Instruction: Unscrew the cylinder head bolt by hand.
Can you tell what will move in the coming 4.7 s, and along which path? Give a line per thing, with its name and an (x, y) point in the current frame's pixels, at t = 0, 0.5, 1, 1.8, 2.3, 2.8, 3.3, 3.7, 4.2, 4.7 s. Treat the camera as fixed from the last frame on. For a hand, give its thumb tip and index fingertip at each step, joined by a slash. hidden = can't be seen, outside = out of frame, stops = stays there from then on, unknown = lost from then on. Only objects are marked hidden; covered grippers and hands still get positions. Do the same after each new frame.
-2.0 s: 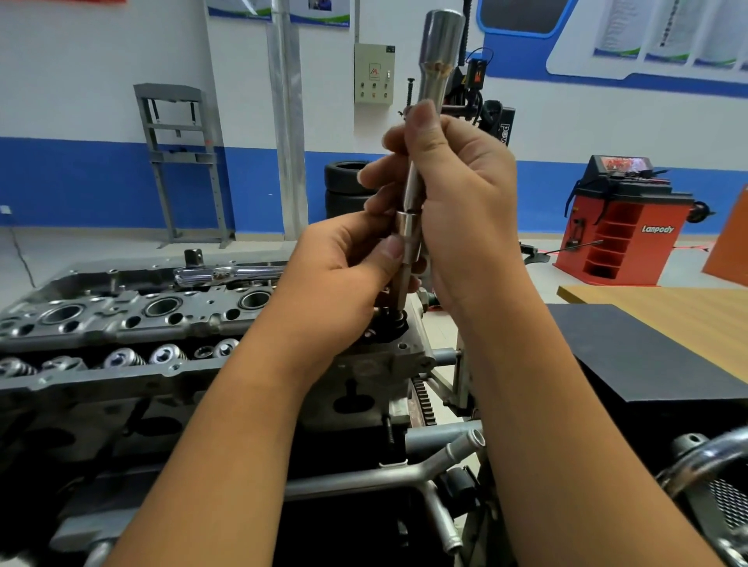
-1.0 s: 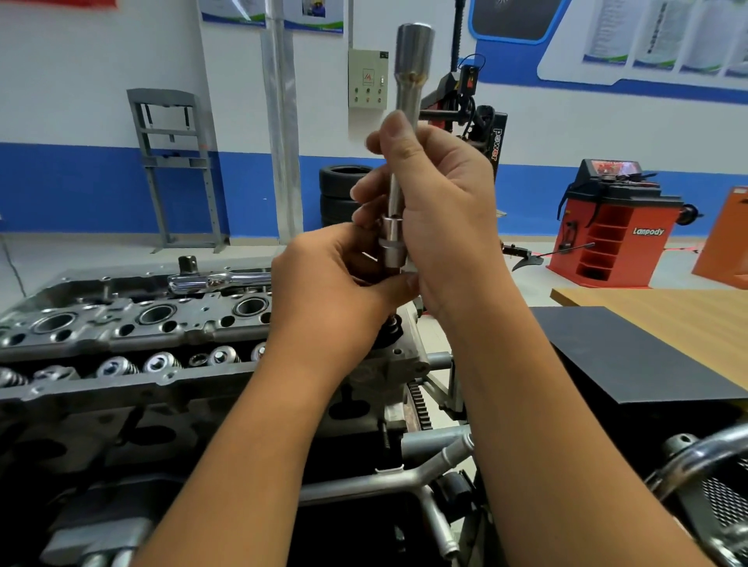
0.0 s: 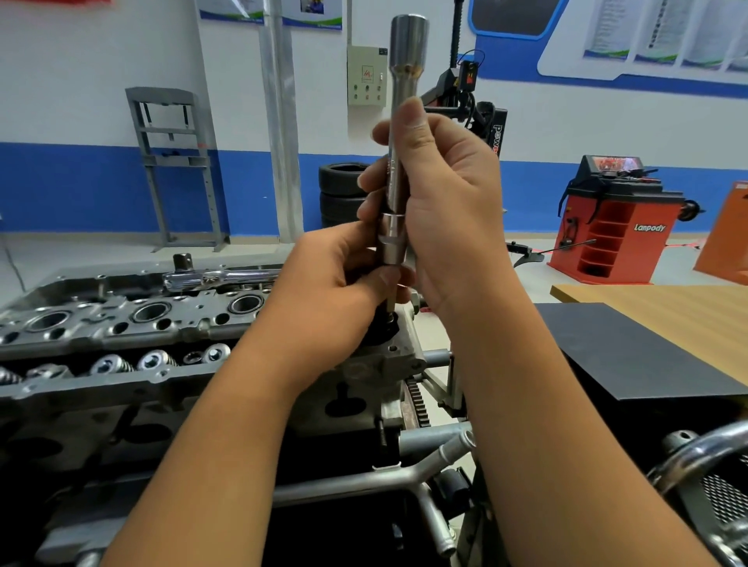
chrome extension bar with bit socket: (396, 181) (394, 183) (400, 186) (386, 177) (393, 182) (389, 184) (391, 183) (397, 184) (394, 184) (373, 182)
left hand: (394, 275)/(416, 245) (390, 277)/(409, 249) (399, 281)/(400, 242) (411, 279)/(394, 246) (411, 275)/(402, 249) (401, 282)/(402, 246) (415, 286)/(392, 262) (394, 284)/(396, 255) (412, 285)/(383, 260) (422, 285)/(393, 260)
right hand: (403, 111)/(376, 150) (394, 112)/(370, 151) (383, 120)/(383, 153) (360, 152)/(379, 150) (375, 137)/(375, 159) (386, 127)/(384, 138) (397, 123)/(376, 145) (397, 117)/(381, 147) (388, 114)/(373, 151) (373, 112)/(366, 151)

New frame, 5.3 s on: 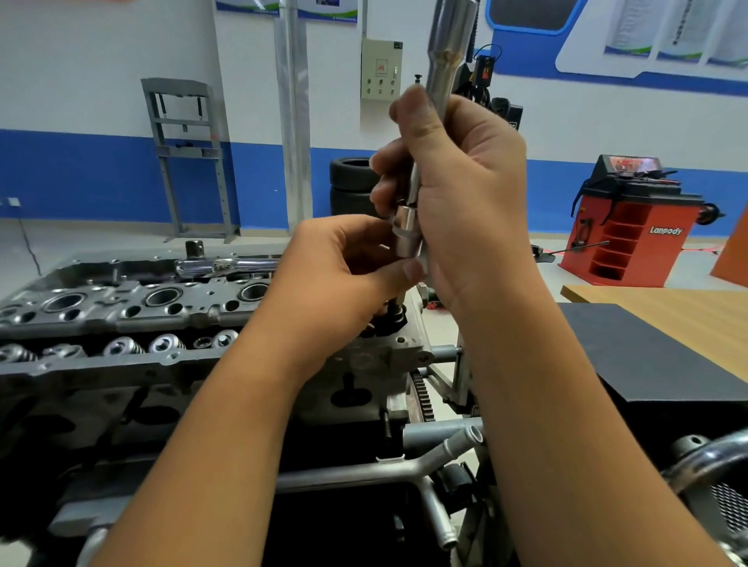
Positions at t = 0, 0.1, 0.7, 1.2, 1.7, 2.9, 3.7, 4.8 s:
chrome extension bar with bit socket: (417, 173) (417, 171) (401, 169) (418, 174) (413, 175) (408, 175) (390, 176) (479, 174)
left hand: (422, 273)/(419, 245) (412, 275)/(421, 246) (421, 272)/(407, 241) (416, 277)/(426, 251) (420, 277)/(407, 242) (431, 269)/(414, 245) (362, 272)/(376, 267) (396, 294)/(410, 280)
right hand: (406, 102)/(392, 143) (414, 97)/(393, 142) (406, 90)/(387, 131) (406, 99)/(402, 131) (399, 103)/(399, 135) (397, 113)/(397, 143) (387, 117)/(370, 157) (504, 101)/(472, 129)

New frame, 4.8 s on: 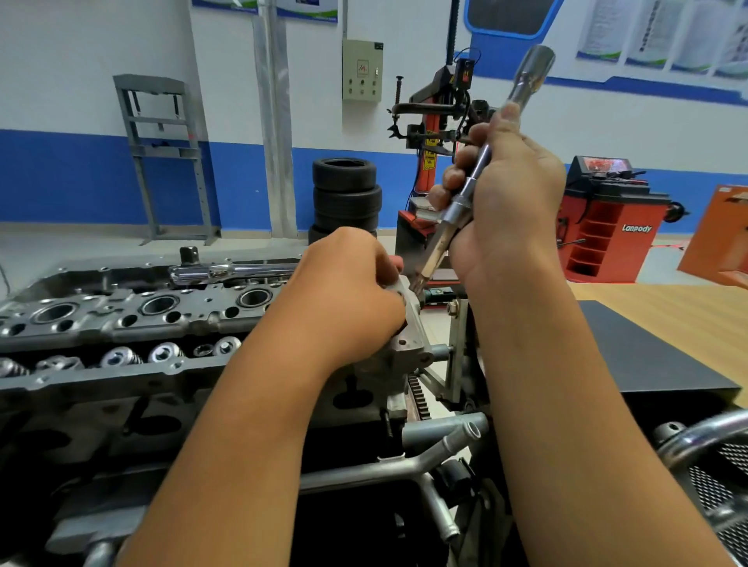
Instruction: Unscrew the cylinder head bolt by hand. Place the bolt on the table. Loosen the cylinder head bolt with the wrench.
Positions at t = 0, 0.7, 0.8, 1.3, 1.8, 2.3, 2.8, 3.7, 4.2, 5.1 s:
chrome extension bar with bit socket: (473, 181) (480, 185) (480, 212) outside outside outside outside (207, 190) (251, 209) (280, 232)
long dark cylinder head bolt: hidden (405, 262) (416, 261) outside outside outside outside hidden hidden hidden
ratchet wrench with red and black handle: (275, 270) (275, 270) (275, 270) (275, 270) (275, 270) (275, 270) (275, 270) (320, 274) (387, 245) (456, 241)
left hand: (395, 297)/(407, 284) (404, 193)/(417, 195) (408, 192)/(420, 193) outside outside outside outside (210, 147)/(248, 199) (269, 175)/(293, 207) (304, 228)/(316, 261)
right hand: (497, 112)/(466, 138) (476, 106)/(457, 141) (435, 138)/(449, 161) outside outside outside outside (315, 270)/(325, 259) (358, 229)/(406, 251) (366, 8)/(367, 82)

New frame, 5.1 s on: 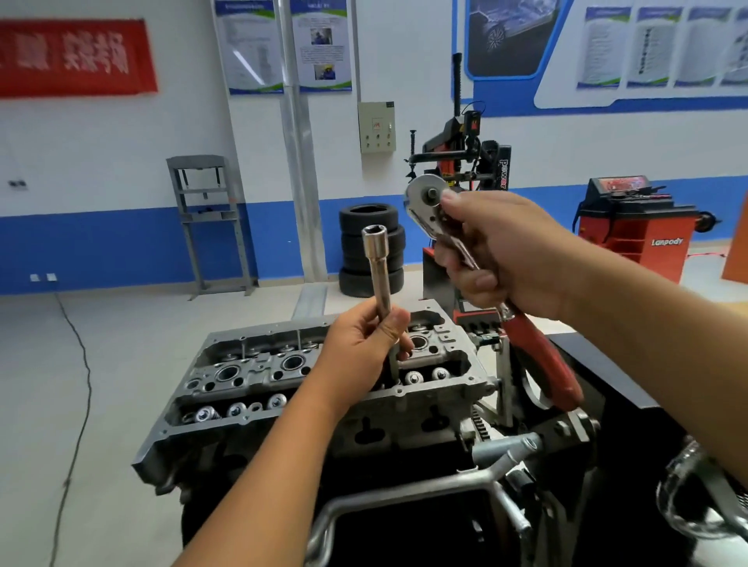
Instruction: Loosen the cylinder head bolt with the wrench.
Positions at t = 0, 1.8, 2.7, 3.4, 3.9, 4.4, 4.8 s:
chrome extension bar with bit socket: (385, 311) (391, 295) hidden hidden (398, 312) (397, 303) (397, 302)
ratchet wrench with red and black handle: (497, 298) (511, 271) (405, 213) (409, 214) (538, 247) (541, 241) (536, 218)
left hand: (403, 309)/(406, 327) (393, 228)/(417, 247) (415, 226)/(440, 244) unknown
right hand: (440, 194)/(443, 231) (410, 200)/(406, 226) (346, 209)/(414, 236) (355, 221)/(421, 235) (471, 240)/(588, 303) (551, 258)/(570, 267) (542, 221)/(560, 239)

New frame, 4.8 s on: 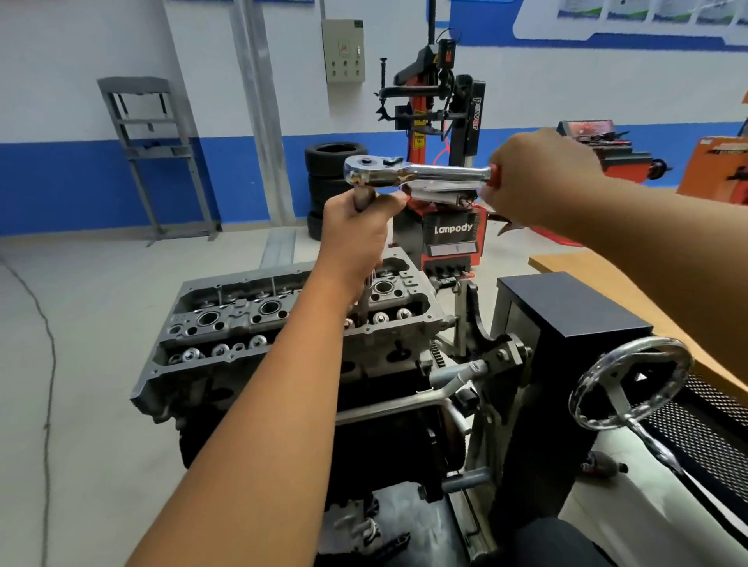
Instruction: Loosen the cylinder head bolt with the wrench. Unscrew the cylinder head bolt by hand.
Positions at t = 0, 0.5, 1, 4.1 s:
chrome extension bar with bit socket: (366, 251) (347, 253) (357, 248) (354, 252)
ratchet wrench with red and black handle: (489, 175) (453, 161) (464, 177) (305, 281)
left hand: (399, 204)/(409, 222) (365, 198)/(369, 207) (383, 223)/(374, 235) (367, 244)/(355, 236)
right hand: (496, 177)/(510, 194) (380, 197)/(395, 168) (403, 159)/(412, 197) (331, 200)/(327, 225)

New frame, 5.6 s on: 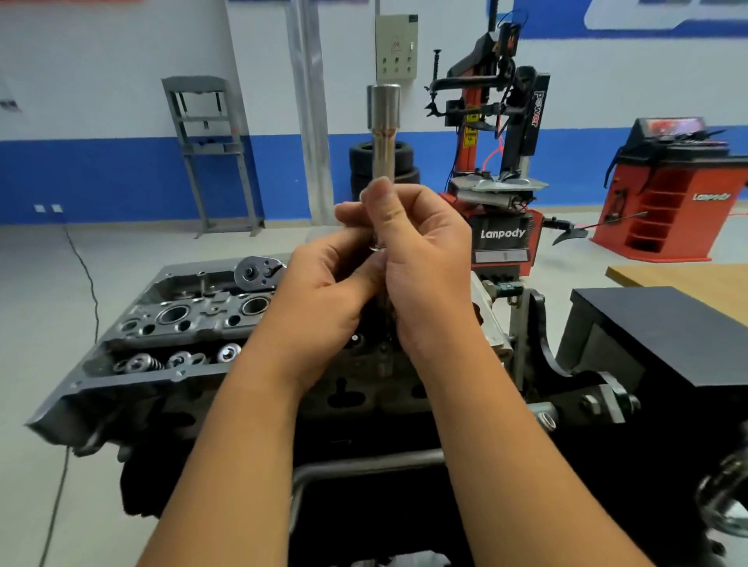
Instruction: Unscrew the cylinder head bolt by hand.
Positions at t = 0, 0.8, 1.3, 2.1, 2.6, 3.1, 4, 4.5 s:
chrome extension bar with bit socket: (383, 222) (375, 223) (373, 223) (380, 223) (386, 222) (368, 222) (377, 221) (379, 216)
left hand: (388, 251)/(401, 229) (382, 247)/(394, 218) (382, 251)/(397, 217) (385, 245)/(411, 225) (389, 244)/(407, 214) (382, 253)/(392, 222) (385, 247)/(382, 231) (383, 252)/(380, 231)
right hand: (374, 184)/(365, 202) (383, 185)/(355, 203) (386, 183)/(343, 207) (357, 199)/(351, 225) (378, 192)/(361, 215) (354, 197)/(349, 219) (366, 201)/(366, 212) (360, 201)/(365, 214)

